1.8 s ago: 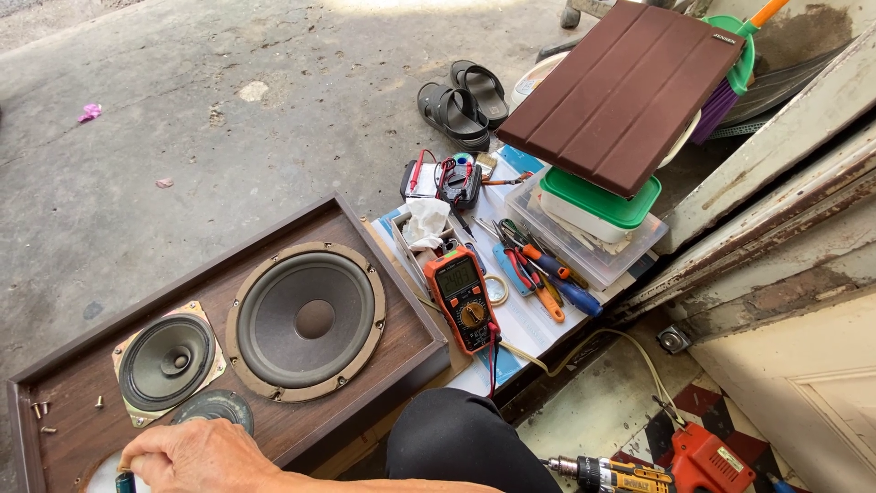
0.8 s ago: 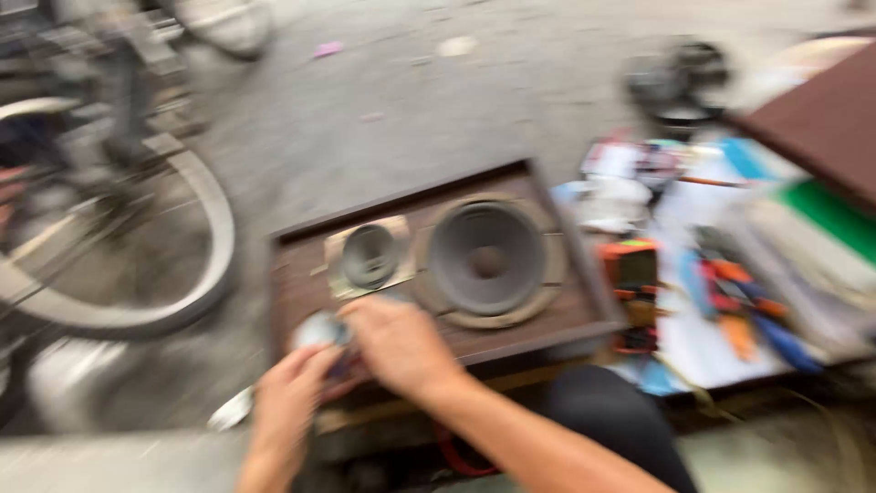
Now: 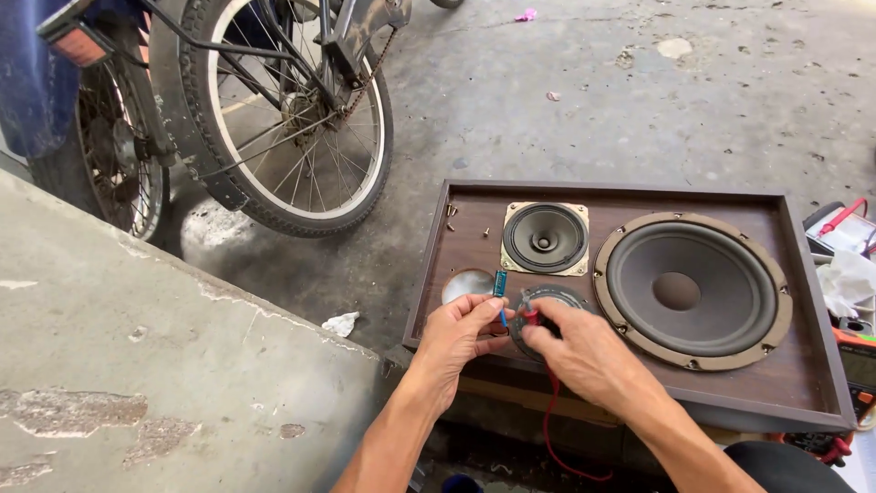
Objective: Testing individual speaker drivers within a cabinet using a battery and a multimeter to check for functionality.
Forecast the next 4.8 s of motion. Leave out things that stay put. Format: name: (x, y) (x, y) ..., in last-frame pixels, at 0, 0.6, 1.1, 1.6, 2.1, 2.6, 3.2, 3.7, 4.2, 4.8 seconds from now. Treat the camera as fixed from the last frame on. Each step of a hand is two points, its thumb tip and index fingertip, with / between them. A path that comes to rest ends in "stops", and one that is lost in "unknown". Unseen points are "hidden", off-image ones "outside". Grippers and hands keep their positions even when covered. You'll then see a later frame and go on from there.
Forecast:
blue capacitor with sleeved wire: (500, 283) (485, 298) (473, 295) (481, 293) (480, 291) (481, 292) (476, 290) (485, 283) (482, 284) (512, 292)
multimeter test leads with clips: (531, 318) (546, 428) hidden hidden hidden hidden hidden hidden hidden hidden
left hand: (500, 301)/(506, 307) (511, 301)/(506, 300) (484, 291)/(488, 292) (492, 292)/(498, 295) (491, 292)/(498, 292) (492, 294)/(499, 296) (491, 289)/(492, 306) (496, 280)/(500, 293) (490, 282)/(496, 291) (508, 285)/(499, 268)
right hand: (529, 326)/(526, 328) (548, 448)/(552, 451) (503, 449)/(511, 448) (553, 338)/(547, 291) (585, 355)/(559, 320) (579, 361)/(550, 329) (485, 355)/(476, 326) (563, 251)/(552, 186) (537, 261)/(526, 204) (711, 224)/(736, 180)

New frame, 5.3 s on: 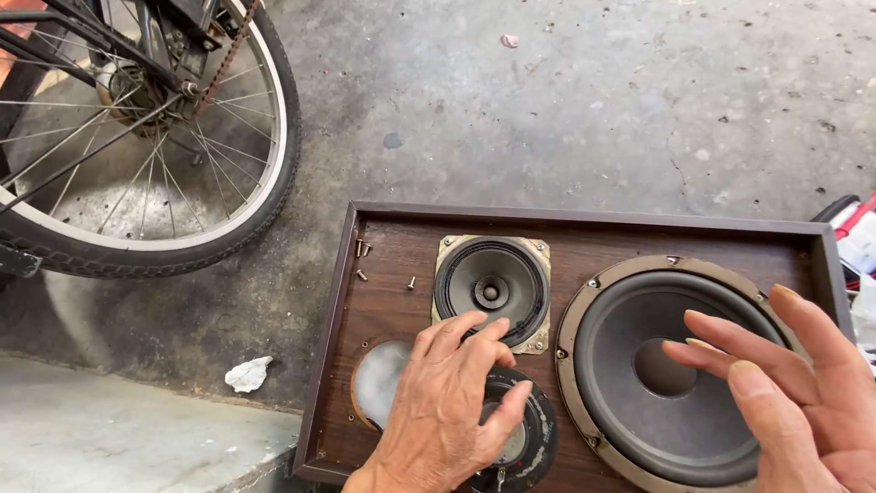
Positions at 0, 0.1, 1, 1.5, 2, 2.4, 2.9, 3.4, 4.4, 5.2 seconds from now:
left hand: (519, 384)/(502, 361) (524, 385)/(504, 360) (544, 387)/(515, 326) (546, 386)/(514, 321) (550, 392)/(518, 330) (546, 392)/(518, 342) (552, 396)/(526, 334) (495, 309)/(490, 308) (377, 445)/(362, 456) outside/(442, 462)
right hand: (751, 375)/(776, 294) (741, 372)/(760, 295) (711, 373)/(726, 296) (700, 370)/(717, 296) (687, 364)/(704, 291) (681, 368)/(694, 292) (677, 369)/(688, 294) (659, 357)/(673, 292) outside outside

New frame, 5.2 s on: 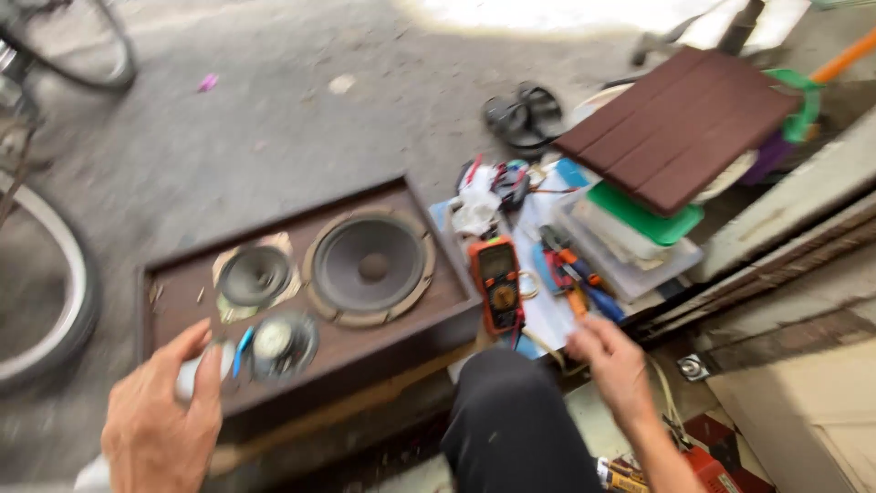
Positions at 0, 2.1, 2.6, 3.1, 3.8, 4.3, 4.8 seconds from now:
right hand: (575, 339)/(572, 325) (284, 275)/(262, 253) (284, 298)/(277, 280) (336, 250)/(330, 212) (557, 279)/(560, 274) unknown

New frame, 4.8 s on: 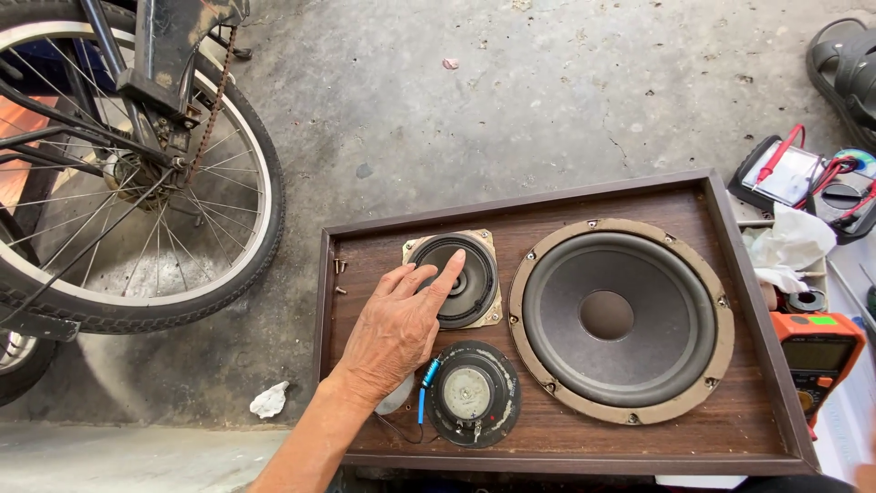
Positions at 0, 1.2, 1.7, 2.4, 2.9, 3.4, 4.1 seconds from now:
light blue flashlight: hidden (582, 411) (607, 381) (472, 233) (402, 228) (519, 246) (562, 253)
left hand: (421, 307)/(458, 256) outside/(553, 414) (557, 473)/(543, 412) (437, 310)/(445, 242) (415, 253)/(413, 241) (462, 288)/(452, 236) (456, 293)/(446, 273)

